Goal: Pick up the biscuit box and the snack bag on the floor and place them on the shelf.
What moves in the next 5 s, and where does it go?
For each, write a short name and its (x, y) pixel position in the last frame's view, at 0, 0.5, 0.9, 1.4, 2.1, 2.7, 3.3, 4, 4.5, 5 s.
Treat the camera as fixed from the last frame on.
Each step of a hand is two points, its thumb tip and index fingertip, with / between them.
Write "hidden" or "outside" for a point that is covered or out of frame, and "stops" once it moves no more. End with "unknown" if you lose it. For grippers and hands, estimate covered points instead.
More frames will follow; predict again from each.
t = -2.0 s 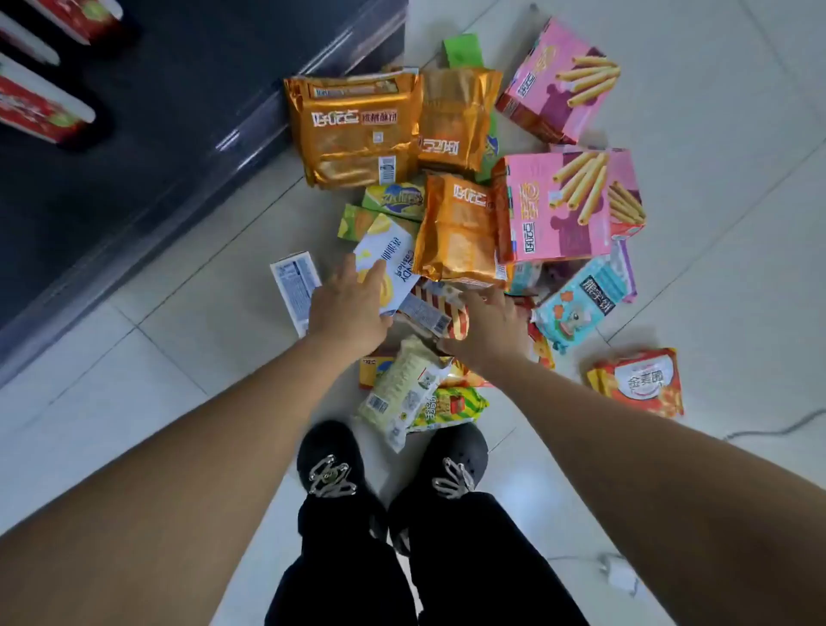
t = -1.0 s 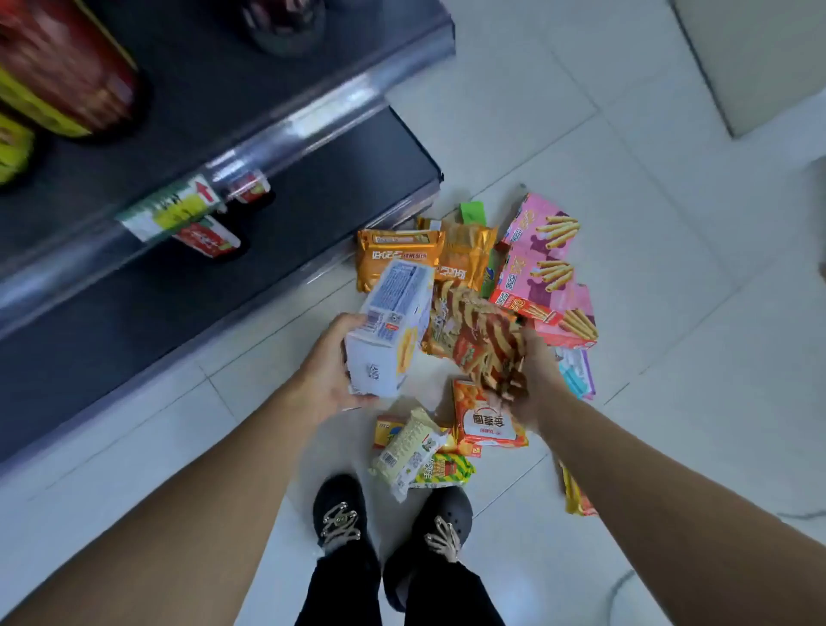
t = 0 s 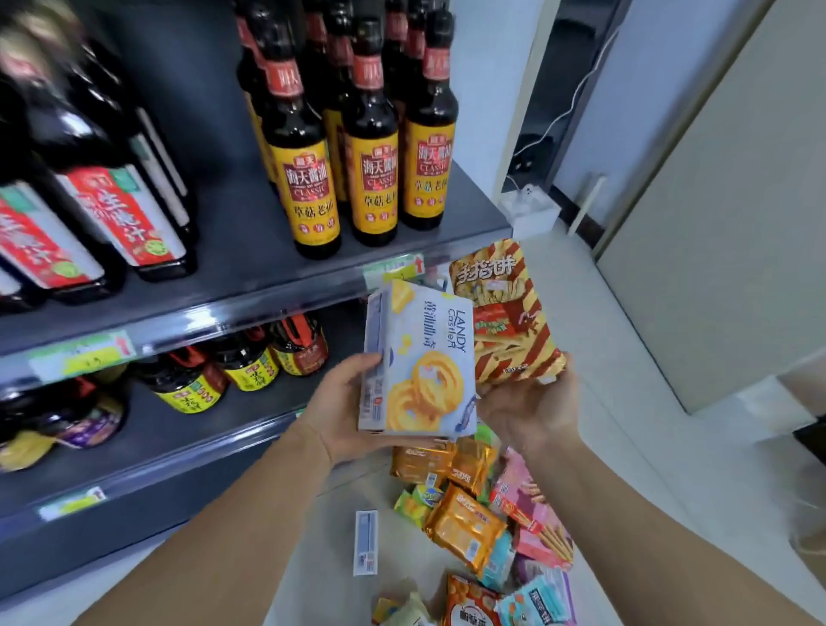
pale blue Landy Castle biscuit box: (419, 361) (406, 318) (300, 238) (141, 191) outside hidden hidden hidden hidden hidden
red and yellow striped snack bag: (505, 314) (512, 231) (439, 71) hidden hidden hidden hidden hidden hidden hidden
left hand: (397, 368)/(435, 360) (405, 271)/(394, 262) (129, 106)/(211, 110) unknown
right hand: (537, 347)/(492, 330) (568, 261)/(501, 257) (569, 99)/(447, 114) unknown

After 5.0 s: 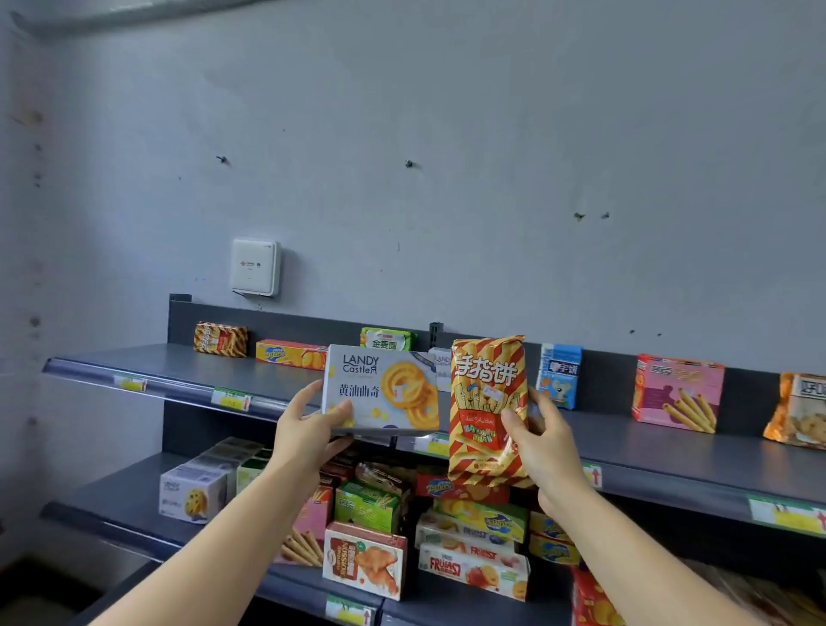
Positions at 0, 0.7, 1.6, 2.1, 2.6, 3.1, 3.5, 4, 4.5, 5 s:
pale blue Landy Castle biscuit box: (382, 390) (418, 375) (463, 396) (456, 396) (489, 388) stops
red and yellow striped snack bag: (489, 410) (487, 364) (506, 363) (494, 367) (432, 371) (321, 340) (222, 333) (187, 335) stops
left hand: (349, 405)/(329, 382) (390, 372)/(373, 356) (445, 396)/(434, 375) (442, 353)/(420, 348) (420, 353)/(412, 340) (296, 338)/(287, 335) (198, 329)/(202, 335) (157, 329)/(165, 333) (163, 335)/(169, 334) (190, 328)/(179, 312)
right hand: (505, 405)/(522, 382) (501, 361)/(513, 347) (516, 361)/(526, 350) (504, 363)/(509, 351) (439, 363)/(438, 348) (342, 342)/(365, 327) (252, 334)/(265, 328) (217, 339)/(223, 337) (207, 340)/(220, 338) (216, 341)/(231, 337)

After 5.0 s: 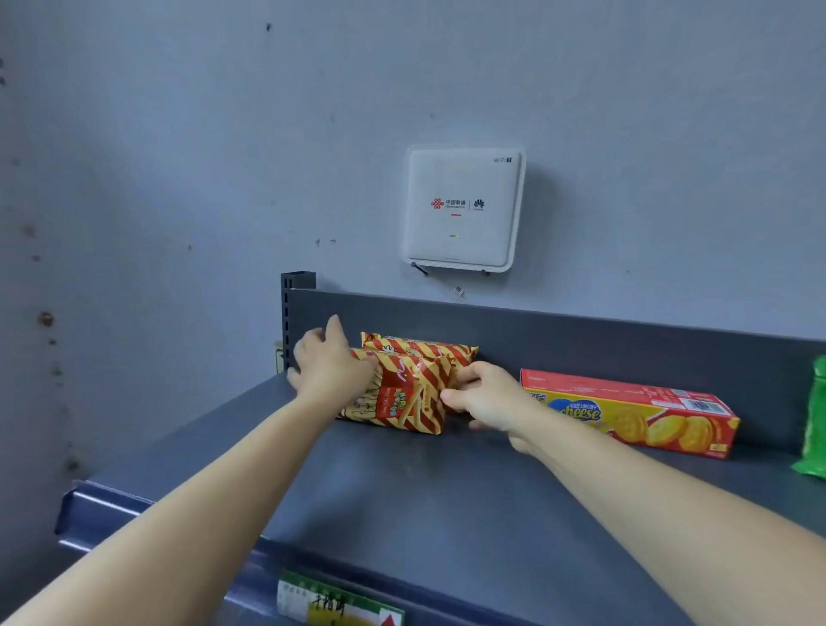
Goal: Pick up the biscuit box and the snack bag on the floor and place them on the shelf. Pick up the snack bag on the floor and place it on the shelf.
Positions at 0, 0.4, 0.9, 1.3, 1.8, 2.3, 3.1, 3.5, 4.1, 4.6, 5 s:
left hand: (370, 359)/(332, 320) (561, 376)/(544, 339) outside unknown
right hand: (441, 392)/(454, 372) (624, 432)/(631, 396) unknown

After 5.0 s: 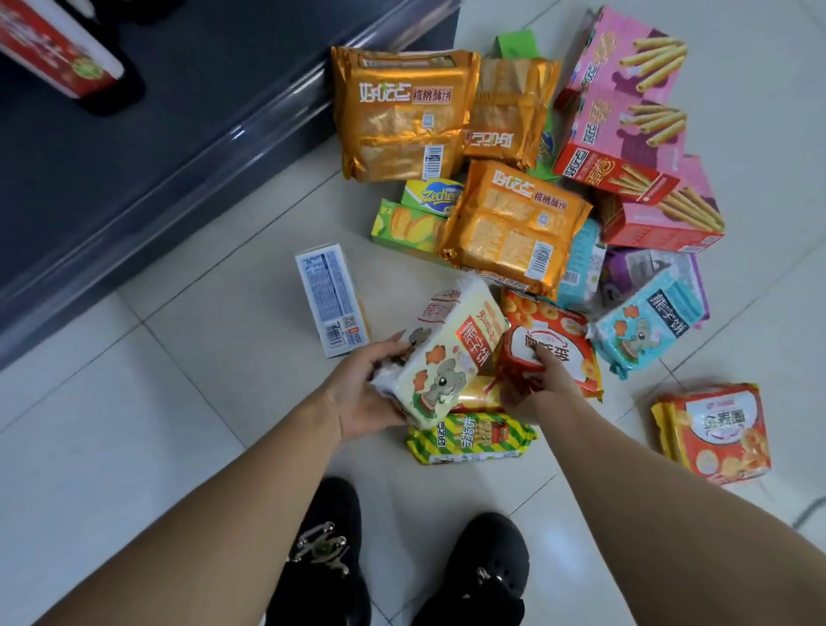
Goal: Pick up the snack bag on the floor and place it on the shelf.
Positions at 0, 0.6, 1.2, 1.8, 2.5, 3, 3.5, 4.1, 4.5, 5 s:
pale green koala biscuit bag: (445, 351) (467, 302) hidden hidden hidden hidden hidden hidden hidden hidden
red ring-biscuit snack bag: (550, 345) (554, 298) hidden hidden hidden hidden hidden hidden hidden hidden
left hand: (418, 350)/(440, 347) (434, 348)/(455, 309) unknown
right hand: (522, 337)/(511, 360) (567, 306)/(570, 290) unknown

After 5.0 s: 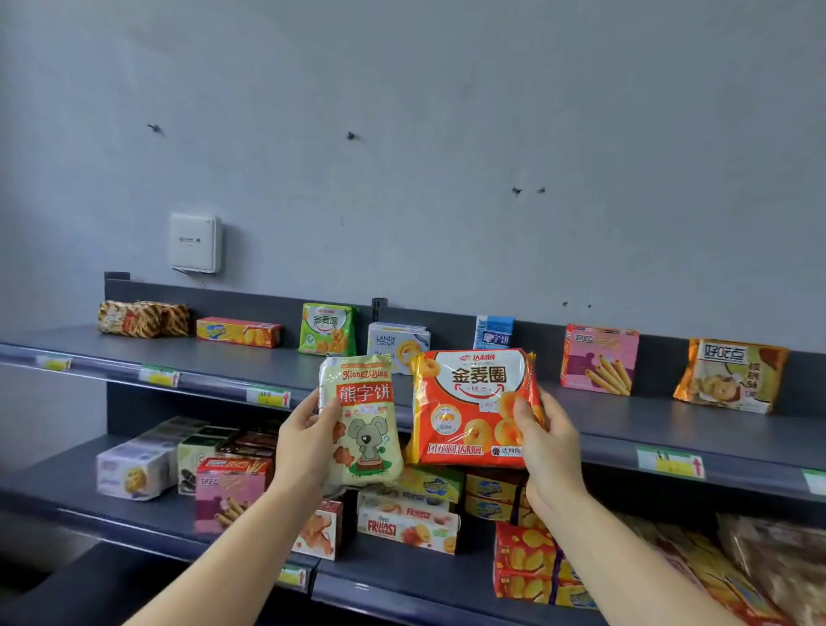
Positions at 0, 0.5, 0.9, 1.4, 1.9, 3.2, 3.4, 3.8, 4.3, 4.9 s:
pale green koala biscuit bag: (360, 421) (271, 373) (251, 349) (262, 331) (268, 325) (323, 314) (358, 318) (459, 336) (495, 345) (496, 345)
red ring-biscuit snack bag: (472, 408) (363, 360) (333, 351) (327, 335) (334, 339) (322, 337) stops
left hand: (338, 395)/(335, 385) (253, 352)/(251, 345) (233, 331)/(234, 326) (249, 314)/(249, 311) (257, 308)/(258, 304) (321, 302)/(318, 307) (358, 308)/(356, 312) (460, 346)/(468, 339) (482, 358)/(492, 340) (487, 357)/(488, 338)
right hand: (519, 393)/(523, 382) (391, 346)/(398, 338) (354, 337)/(358, 331) (346, 319)/(345, 317) (348, 327)/(350, 326) (332, 311)/(350, 298) (376, 322)/(394, 305) (478, 346)/(483, 333) (508, 355)/(513, 344) (508, 357)/(515, 347)

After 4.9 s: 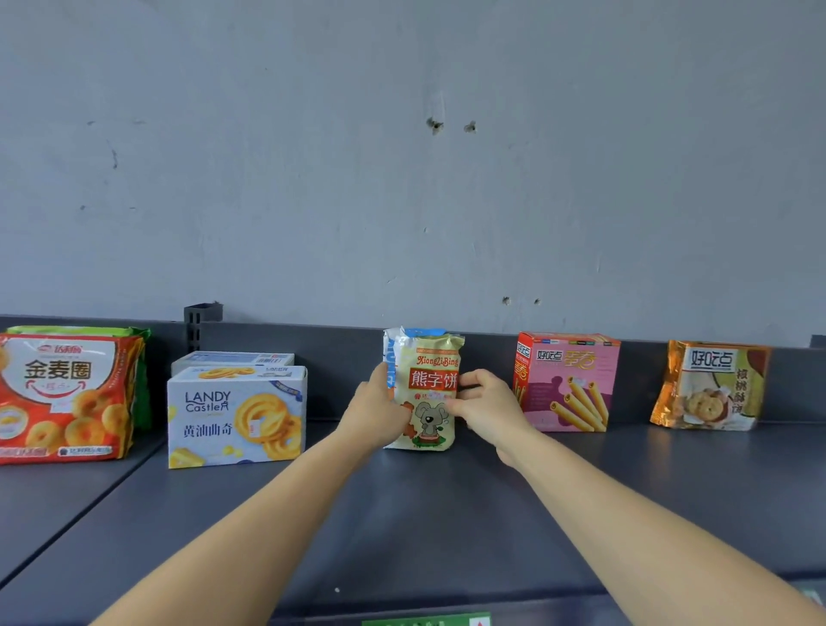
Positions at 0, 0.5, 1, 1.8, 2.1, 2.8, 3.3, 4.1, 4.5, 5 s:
pale green koala biscuit bag: (425, 391) (410, 398) hidden hidden hidden hidden hidden hidden hidden hidden
left hand: (409, 411)/(407, 371) (507, 461)/(510, 417) unknown
right hand: (444, 405)/(453, 383) (593, 479)/(596, 456) unknown

